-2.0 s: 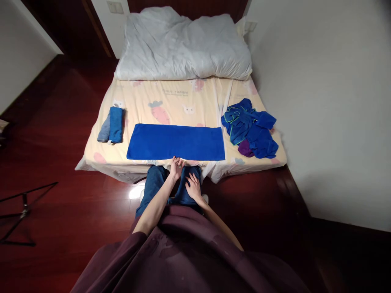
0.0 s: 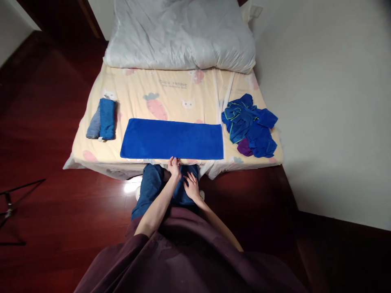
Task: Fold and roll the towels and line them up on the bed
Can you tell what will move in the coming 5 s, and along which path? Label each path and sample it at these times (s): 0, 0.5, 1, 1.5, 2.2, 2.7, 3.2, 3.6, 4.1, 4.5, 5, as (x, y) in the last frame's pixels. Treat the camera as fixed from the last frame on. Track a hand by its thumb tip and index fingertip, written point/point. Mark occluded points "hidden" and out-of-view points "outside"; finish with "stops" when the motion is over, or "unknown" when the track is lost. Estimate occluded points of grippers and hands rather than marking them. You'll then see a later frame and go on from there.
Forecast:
royal blue towel: (173, 139) (173, 139) (173, 139) (173, 139) (171, 140) (173, 140) (175, 134) (165, 122) (163, 123) (164, 135) (167, 156)
right hand: (185, 182)/(183, 176) (186, 182)/(183, 177) (185, 131)/(182, 132) (176, 122)/(176, 123) (177, 118)/(175, 118) (177, 119)/(176, 119) (187, 102)/(187, 101) (199, 90)/(200, 91) (207, 97)/(209, 98) (212, 121)/(214, 118) (220, 136)/(221, 132)

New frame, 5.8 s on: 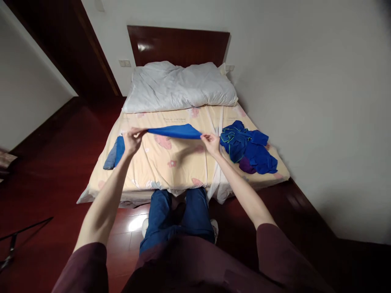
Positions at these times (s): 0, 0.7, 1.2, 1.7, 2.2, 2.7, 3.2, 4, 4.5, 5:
royal blue towel: (175, 132) (175, 156) (173, 162) (173, 162) (174, 164) (175, 164) stops
left hand: (146, 132)/(146, 130) (156, 173)/(156, 172) (151, 179)/(150, 177) (193, 175)/(193, 176) (196, 178)/(196, 175) (198, 178)/(200, 177) (164, 144)/(165, 141) (160, 145)/(160, 144) (162, 144)/(159, 144) (165, 145)/(165, 141)
right hand: (201, 136)/(201, 136) (193, 170)/(196, 171) (190, 176)/(196, 178) (186, 153)/(190, 156) (187, 143)/(189, 146) (189, 142)/(190, 145) (189, 142)/(190, 144) stops

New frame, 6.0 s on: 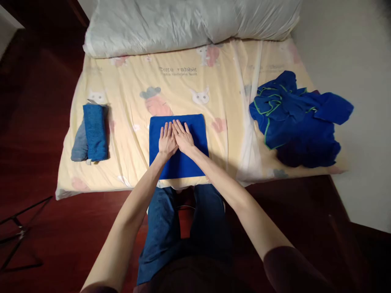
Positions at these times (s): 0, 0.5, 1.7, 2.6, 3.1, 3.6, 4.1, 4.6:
left hand: (178, 138)/(175, 126) (163, 144)/(157, 134) (162, 179)/(156, 165) (180, 221)/(183, 215) (169, 209)/(166, 197) (153, 187)/(150, 178) (157, 174)/(157, 170) (151, 183)/(154, 173)
right hand: (175, 136)/(171, 124) (190, 136)/(195, 126) (198, 171)/(201, 159) (204, 207)/(201, 199) (212, 204)/(213, 190) (213, 186)/(214, 173) (209, 172)/(206, 164) (205, 185)/(204, 171)

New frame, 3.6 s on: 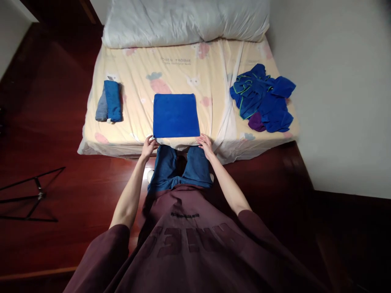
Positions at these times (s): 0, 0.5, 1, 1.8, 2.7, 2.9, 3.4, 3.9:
left hand: (155, 140)/(152, 135) (158, 131)/(158, 130) (154, 137)/(155, 133) (156, 138)/(158, 134) (155, 132)/(155, 136) stops
right hand: (199, 140)/(201, 133) (196, 131)/(194, 127) (193, 141)/(193, 132) (198, 139)/(193, 131) (197, 131)/(197, 133) (197, 128)/(198, 133) stops

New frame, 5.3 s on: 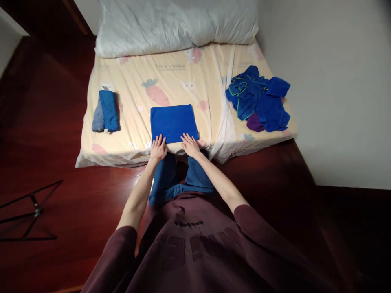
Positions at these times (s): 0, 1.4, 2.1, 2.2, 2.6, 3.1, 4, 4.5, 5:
left hand: (166, 148)/(166, 137) (157, 148)/(160, 138) (154, 143)/(154, 140) (154, 143)/(154, 140) (154, 141)/(154, 141) (151, 139)/(151, 141) (151, 138)/(151, 140) (150, 137)/(148, 139) (159, 144)/(161, 139)
right hand: (183, 144)/(180, 136) (197, 141)/(192, 135) (199, 141)/(195, 135) (198, 140)/(195, 135) (197, 138)/(196, 138) (195, 137)/(197, 138) (193, 138)/(196, 139) (193, 137)/(197, 139) (192, 143)/(188, 139)

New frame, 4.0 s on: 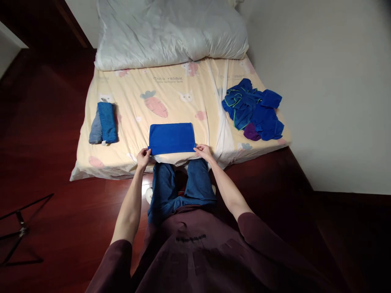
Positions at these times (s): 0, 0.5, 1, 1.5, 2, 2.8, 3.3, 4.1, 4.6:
left hand: (150, 148)/(149, 150) (149, 147)/(147, 150) (158, 155)/(161, 149) (157, 152)/(161, 144) (158, 157)/(162, 151) (154, 150)/(155, 153) (154, 149)/(154, 154) (154, 149)/(155, 152) (154, 153)/(152, 147)
right hand: (192, 147)/(195, 148) (193, 147)/(197, 148) (192, 153)/(188, 149) (190, 149)/(184, 142) (198, 151)/(190, 145) (197, 142)/(199, 146) (197, 143)/(199, 146) (197, 142)/(198, 146) (197, 147)/(197, 138)

